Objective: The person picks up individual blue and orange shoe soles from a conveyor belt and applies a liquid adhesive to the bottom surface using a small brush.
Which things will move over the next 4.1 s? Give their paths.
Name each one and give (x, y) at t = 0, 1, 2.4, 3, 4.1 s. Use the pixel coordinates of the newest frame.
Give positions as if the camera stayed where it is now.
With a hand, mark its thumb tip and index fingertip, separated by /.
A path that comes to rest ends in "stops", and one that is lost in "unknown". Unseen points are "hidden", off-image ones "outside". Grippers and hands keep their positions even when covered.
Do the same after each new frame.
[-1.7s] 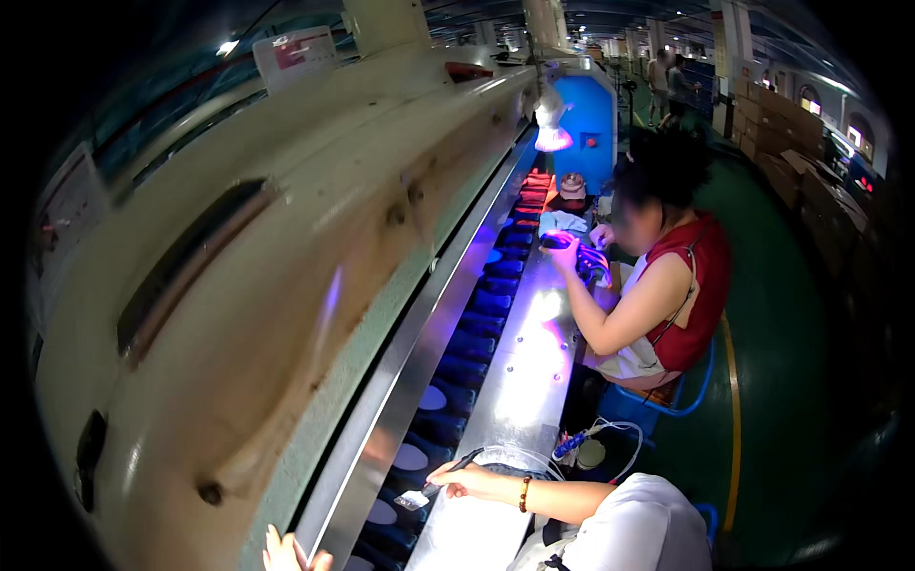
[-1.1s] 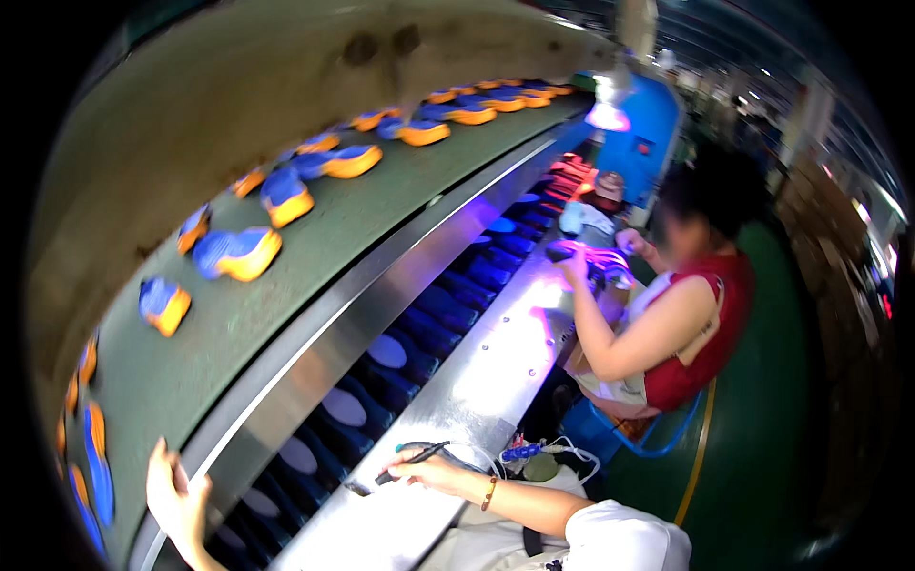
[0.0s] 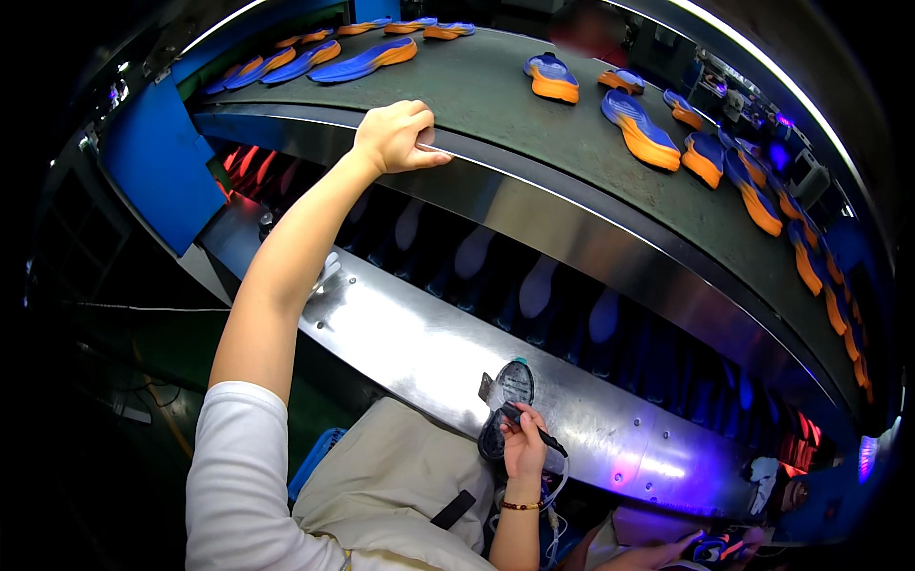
black glue brush with tube: (518, 415) (528, 456) (491, 440) (419, 469) (452, 480)
blue and orange shoe sole: (552, 79) (555, 73) (442, 402) (429, 378) hidden
left hand: (448, 158)/(421, 128) (578, 126)/(579, 77) (394, 357)/(456, 414) (385, 333)/(445, 370) unknown
right hand: (526, 415)/(520, 405) (530, 448)/(533, 436) (489, 441)/(494, 423) (407, 457)/(408, 444) (428, 484)/(428, 467)

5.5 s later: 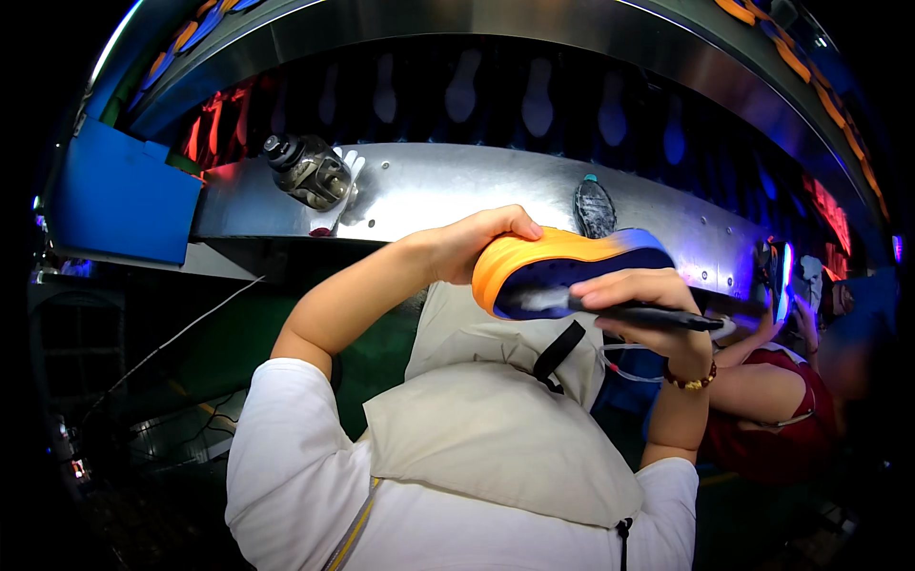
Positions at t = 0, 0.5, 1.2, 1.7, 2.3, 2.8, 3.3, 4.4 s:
black glue brush with tube: (615, 308) (633, 324) (579, 269) (577, 328) (596, 273) (595, 288) (582, 366) (667, 222)
blue and orange shoe sole: (569, 271) (538, 258) (520, 231) (498, 211) (525, 158) (526, 147) (563, 178) (561, 225)
left hand: (536, 227)/(555, 254) (499, 216)/(528, 230) (463, 174)/(544, 185) (420, 157)/(524, 156) (439, 177)/(534, 155) (463, 153)/(528, 147) (504, 154)/(562, 172) (528, 199)/(569, 211)
right hand: (599, 325)/(588, 303) (617, 338)/(605, 316) (555, 272)/(552, 255) (551, 335)/(549, 317) (600, 275)/(595, 257) (577, 300)/(580, 280) (556, 378)/(555, 356) (650, 217)/(643, 209)

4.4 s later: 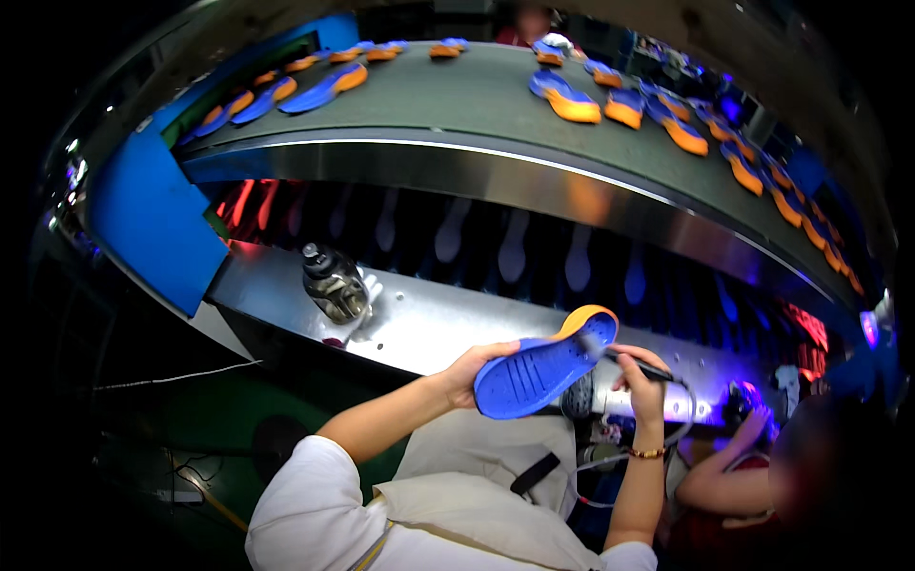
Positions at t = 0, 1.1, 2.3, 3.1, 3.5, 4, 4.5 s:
black glue brush with tube: (629, 361) (614, 262) hidden (610, 376) (601, 404) (599, 400) (600, 375)
blue and orange shoe sole: (543, 367) (364, 82) stops
blue and orange shoe sole: (565, 97) (565, 97) (506, 141) (460, 368) (471, 373) (468, 375) (538, 385)
left hand: (520, 345)/(551, 356) (495, 127)/(466, 112) (489, 164)/(478, 149) (424, 346)/(479, 356) (426, 344)/(489, 351) (422, 346)/(487, 354) (484, 339)/(560, 361)
right hand: (615, 358)/(610, 352) (594, 248)/(632, 202) (613, 240)/(634, 194) (599, 353)/(588, 351) (601, 388)/(586, 388) (594, 393)/(590, 383) (597, 378)/(596, 362)

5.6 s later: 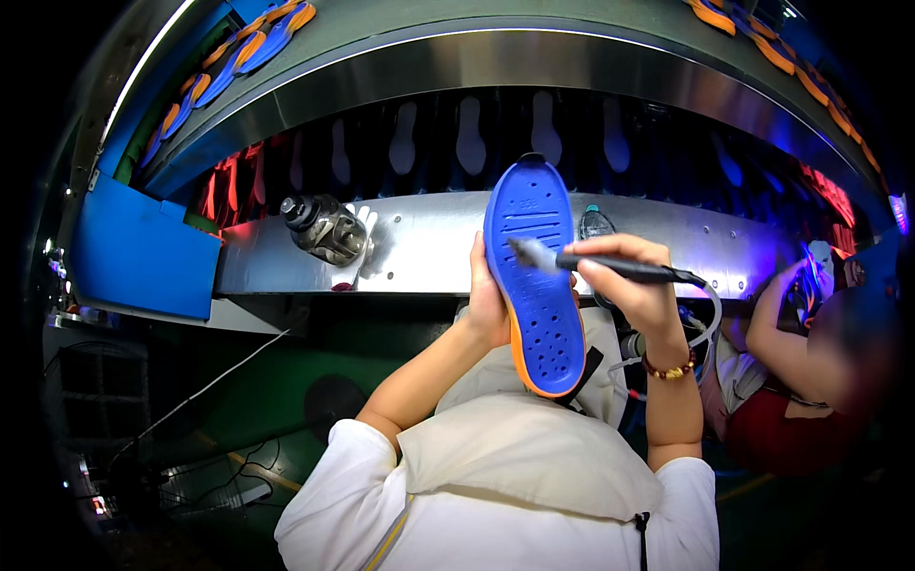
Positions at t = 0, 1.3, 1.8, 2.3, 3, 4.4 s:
black glue brush with tube: (600, 266) (598, 298) (602, 338) (649, 306) (639, 290) (614, 357)
blue and orange shoe sole: (535, 277) (509, 193) (591, 253) (570, 286) (554, 259) (503, 234)
left hand: (469, 234)/(550, 231) (440, 203)/(539, 191) (523, 240)/(560, 246) (532, 254)/(556, 275) (486, 229)/(516, 247) (403, 174)/(513, 164)
right hand: (576, 283)/(566, 266) (594, 310)/(587, 290) (587, 343)/(573, 322) (630, 334)/(619, 314) (628, 307)/(621, 284) (602, 360)/(592, 341)

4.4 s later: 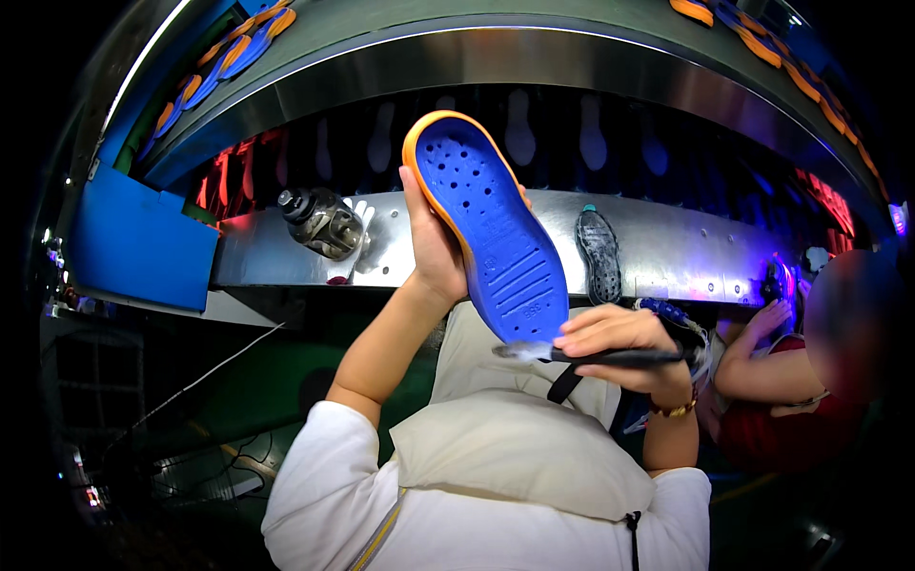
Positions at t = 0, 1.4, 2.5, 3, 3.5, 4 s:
black glue brush with tube: (593, 355) (592, 371) (634, 300) (586, 258) (596, 231) (562, 264)
blue and orange shoe sole: (488, 231) (568, 209) (540, 281) (548, 271) (543, 256) (533, 248)
left hand: (391, 170)/(500, 162) (513, 189)/(562, 200) (527, 251)/(542, 265) (549, 246)/(564, 259) (527, 238)/(546, 243) (511, 230)/(537, 232)
right hand: (582, 358)/(571, 339) (576, 373)/(567, 357) (623, 313)/(613, 295) (559, 253)/(559, 266) (587, 209)/(584, 227) (549, 249)/(562, 227)

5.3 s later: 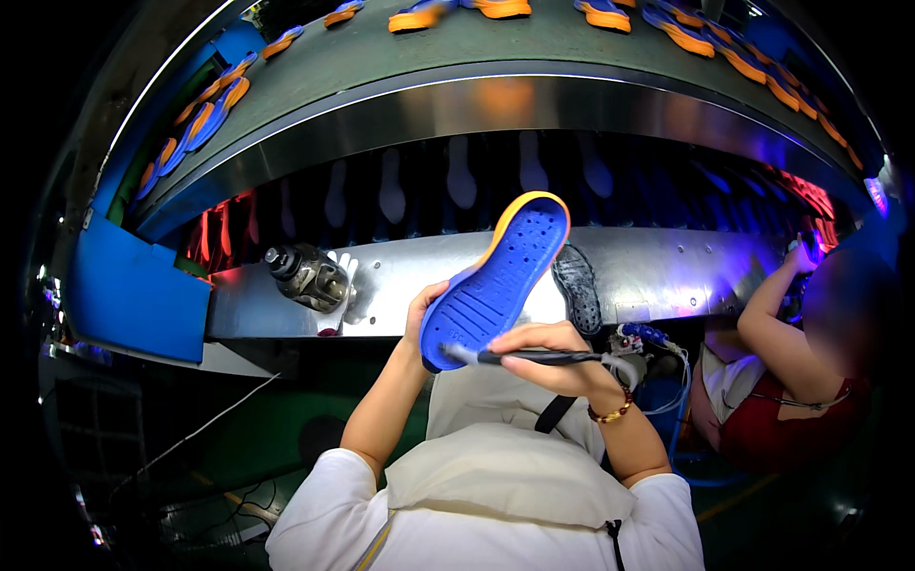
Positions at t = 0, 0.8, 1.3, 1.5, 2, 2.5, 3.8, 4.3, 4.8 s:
black glue brush with tube: (522, 355) (640, 325) (631, 322) (622, 317) (642, 318) (632, 312) (611, 270) (592, 344) (592, 306)
blue and orange shoe sole: (495, 283) (262, 74) stops
blue and orange shoe sole: (419, 16) (419, 16) (435, 3) (431, 5) outside (488, 58) (552, 320) (534, 308) (573, 321)
left hand: (442, 279)/(483, 272) (286, 70)/(321, 54) (405, 22)/outside (415, 38)/(402, 10) (437, 4)/outside (505, 168)/(487, 119) (498, 279)/(577, 292) (485, 265)/(553, 281) (518, 271)/(578, 293)
right hand: (516, 356)/(504, 340) (649, 325)/(641, 308) (633, 318)/(625, 305) (619, 309)/(610, 298) (644, 312)/(639, 298) (640, 306)/(632, 294) (597, 267)/(593, 255) (573, 352)/(570, 334) (573, 309)/(569, 294)

